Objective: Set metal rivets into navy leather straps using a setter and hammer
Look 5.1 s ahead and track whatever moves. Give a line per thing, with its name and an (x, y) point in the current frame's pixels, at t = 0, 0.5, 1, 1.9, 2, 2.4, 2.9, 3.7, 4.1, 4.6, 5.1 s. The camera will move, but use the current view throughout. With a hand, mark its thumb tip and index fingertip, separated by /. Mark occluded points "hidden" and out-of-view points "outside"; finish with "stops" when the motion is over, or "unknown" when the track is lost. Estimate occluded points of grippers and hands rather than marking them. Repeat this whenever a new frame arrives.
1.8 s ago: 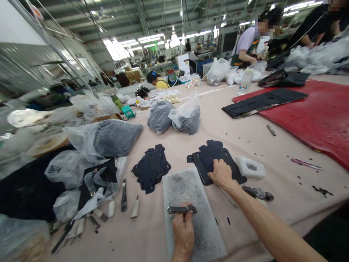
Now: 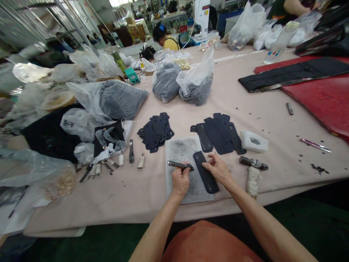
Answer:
metal setter punch: (181, 165) (184, 155) (178, 156) (177, 158) (182, 157) (188, 156) (191, 157) (191, 158) (193, 155) stops
navy leather strap: (206, 172) (205, 176) (203, 178) (206, 178) (205, 177) stops
left hand: (188, 168)/(190, 165) (192, 158)/(194, 156) (186, 157)/(188, 155) (186, 159)/(188, 157) (189, 160)/(191, 158) (195, 158)/(197, 157) (198, 159)/(200, 158) stops
right hand: (205, 163)/(207, 158) (205, 166)/(208, 168) (209, 169)/(209, 159) (207, 167)/(211, 173) (207, 168)/(210, 174) (205, 169)/(204, 161) stops

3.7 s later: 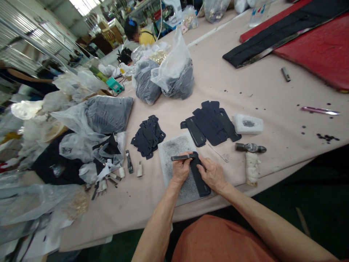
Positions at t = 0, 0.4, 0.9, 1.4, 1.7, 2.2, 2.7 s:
metal setter punch: (183, 158) (184, 155) (184, 155) (185, 155) (188, 153) (190, 152) (192, 150)
right hand: (199, 165)/(198, 157) (199, 165)/(198, 156) (199, 165)/(197, 156) (199, 165)/(197, 156) (199, 166)/(197, 157) (237, 164)/(246, 153) (245, 167)/(249, 163)

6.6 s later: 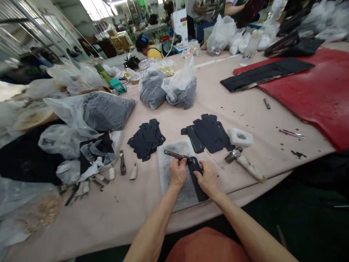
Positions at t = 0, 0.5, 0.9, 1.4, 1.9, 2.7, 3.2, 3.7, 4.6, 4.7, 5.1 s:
navy leather strap: (197, 179) (198, 178) (198, 179) (198, 174) (216, 167) (218, 170) (217, 168) (197, 166) (192, 163) stops
right hand: (197, 171)/(198, 162) (199, 171)/(200, 169) (200, 170)/(202, 171) (200, 166)/(201, 166) (219, 148)/(215, 158) (218, 148)/(205, 144) (214, 147)/(204, 146) (200, 161)/(198, 156) (198, 167)/(197, 162) (198, 165)/(197, 160) (200, 178)/(198, 167)

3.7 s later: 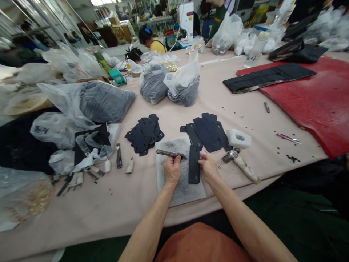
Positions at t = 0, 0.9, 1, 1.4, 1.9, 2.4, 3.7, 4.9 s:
metal setter punch: (171, 154) (177, 157) (179, 156) (180, 155) (180, 159) (183, 160) (190, 160) (192, 161)
hammer with wrapped handle: (240, 162) (240, 162) (240, 162) (240, 162) (240, 162) (240, 162) (240, 162) (238, 145)
navy leather strap: (194, 164) (189, 161) (189, 159) (190, 159) (189, 155) (189, 154) stops
left hand: (179, 156)/(180, 154) (184, 159)/(186, 157) (185, 160)/(187, 157) (186, 159)/(188, 157) (186, 162)/(189, 160) (188, 164)/(191, 161) (189, 165)/(193, 164) (190, 165)/(193, 164)
right hand: (198, 159)/(197, 154) (196, 165)/(195, 160) (195, 163)/(195, 159) (197, 176)/(195, 165) (193, 171)/(194, 162) (194, 170)/(194, 162) (198, 171)/(196, 161) (234, 167)/(236, 146)

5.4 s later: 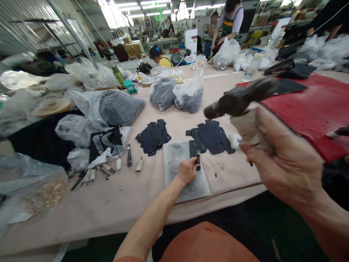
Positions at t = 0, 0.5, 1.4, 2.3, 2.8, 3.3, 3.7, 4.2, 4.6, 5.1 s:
metal setter punch: (198, 159) (199, 161) (194, 160) (177, 156) (181, 157) stops
hammer with wrapped handle: (245, 120) (306, 102) (245, 166) stops
navy leather strap: (194, 152) (194, 152) (194, 152) (204, 149) (201, 153) (198, 149) (202, 151) (205, 149) (206, 147) (201, 148)
left hand: (197, 165)/(199, 165) (197, 165)/(198, 165) (195, 165)/(198, 164) (185, 158)/(185, 160) (187, 159)/(186, 163) (198, 163)/(195, 162) (198, 165)/(195, 160) (199, 165)/(203, 164) (197, 164)/(200, 165) (196, 165)/(197, 169)
right hand: (238, 152)/(248, 121) (244, 154)/(244, 121) (208, 158)/(207, 160) (207, 152)/(210, 153) (203, 155)/(207, 156) (201, 168)/(202, 164) (203, 169)/(201, 159) (202, 166)/(202, 158) (202, 163)/(202, 157) (201, 165)/(199, 158)

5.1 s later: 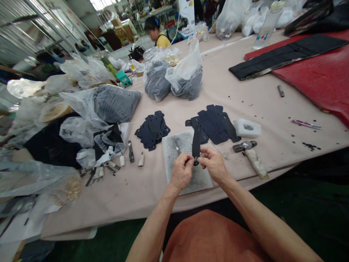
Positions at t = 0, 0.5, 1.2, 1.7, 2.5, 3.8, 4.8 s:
metal setter punch: (178, 148) (178, 148) (178, 148) (180, 153) (181, 150) (184, 151) (185, 152)
left hand: (192, 160)/(194, 164) (194, 163)/(196, 167) (196, 159)/(200, 160) (178, 153)/(175, 154) (191, 155)/(189, 152) (192, 155)/(194, 153) (192, 156)/(194, 153)
right hand: (198, 159)/(197, 152) (200, 160)/(198, 154) (200, 152)/(201, 154) (201, 153)/(205, 156) (201, 155)/(204, 155) (203, 160)/(201, 160) (202, 155)/(203, 158)

